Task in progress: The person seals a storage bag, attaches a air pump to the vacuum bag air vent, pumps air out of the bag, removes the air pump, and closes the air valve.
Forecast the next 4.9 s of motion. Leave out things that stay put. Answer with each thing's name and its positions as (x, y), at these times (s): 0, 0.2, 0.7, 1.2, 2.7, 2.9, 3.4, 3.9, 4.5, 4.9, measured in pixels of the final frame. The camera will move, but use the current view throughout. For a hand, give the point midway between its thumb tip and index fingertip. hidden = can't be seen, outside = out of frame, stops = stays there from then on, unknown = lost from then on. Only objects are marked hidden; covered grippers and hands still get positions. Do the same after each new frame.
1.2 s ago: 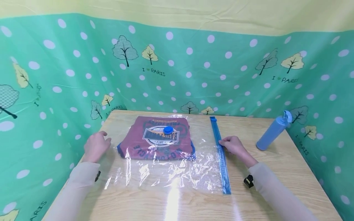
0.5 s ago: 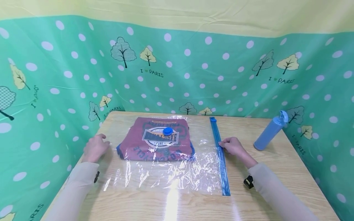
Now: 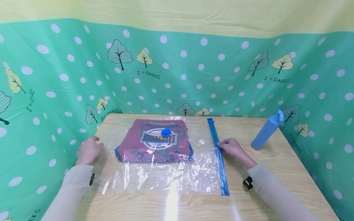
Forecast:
clear vacuum storage bag with red shirt: (163, 154) (163, 154) (165, 154) (166, 154) (173, 154) (173, 153) (175, 154) (178, 153) (179, 154) (182, 154)
round blue valve cap: (166, 132) (166, 132) (168, 132) (169, 132) (176, 132) (176, 132) (178, 132) (181, 132) (182, 133) (186, 132)
left hand: (95, 143) (97, 143) (95, 143) (96, 147) (104, 147) (104, 146) (107, 146) (111, 146) (114, 147) (117, 147)
right hand: (218, 146) (218, 146) (220, 146) (220, 147) (228, 149) (229, 149) (232, 151) (235, 151) (236, 152) (240, 152)

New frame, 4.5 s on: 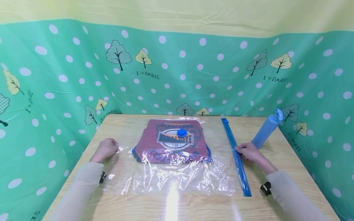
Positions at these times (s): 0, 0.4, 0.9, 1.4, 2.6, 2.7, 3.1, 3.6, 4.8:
clear vacuum storage bag with red shirt: (179, 154) (182, 154) (185, 154) (187, 154) stops
round blue valve cap: (182, 133) (185, 132) (188, 133) stops
left hand: (113, 148) (117, 148) (120, 148) (122, 149) (126, 150) stops
right hand: (236, 151) (240, 152) (244, 152) (246, 152) (245, 147) (240, 145) (212, 137) (190, 131) (188, 132)

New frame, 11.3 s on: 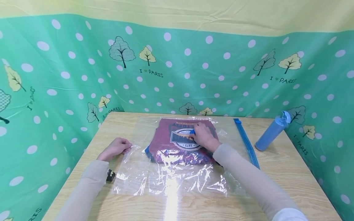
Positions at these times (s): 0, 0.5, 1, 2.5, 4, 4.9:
round blue valve cap: (193, 132) (193, 132) (193, 132) (193, 132) (198, 131) (205, 134)
right hand: (190, 132) (189, 132) (191, 133) (191, 132) (196, 131) (202, 134)

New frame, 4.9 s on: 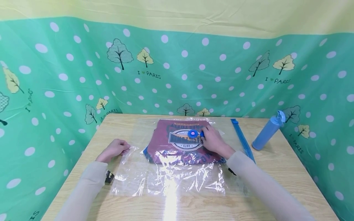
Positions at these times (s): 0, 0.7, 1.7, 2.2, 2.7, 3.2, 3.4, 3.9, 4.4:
round blue valve cap: (202, 134) (208, 136) (217, 138) (222, 140) (227, 141) (231, 142) (233, 143) (241, 146) (248, 148)
right hand: (200, 135) (206, 136) (215, 138) (220, 139) (225, 140) (229, 143) (231, 143) (238, 146) (246, 148)

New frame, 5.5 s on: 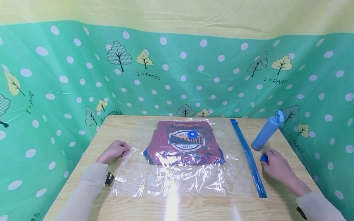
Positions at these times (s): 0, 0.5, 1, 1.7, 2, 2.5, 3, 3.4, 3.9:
right hand: (263, 159) (266, 163) (266, 156) (269, 134) (269, 131) (269, 129) (269, 129) (268, 127) (267, 124)

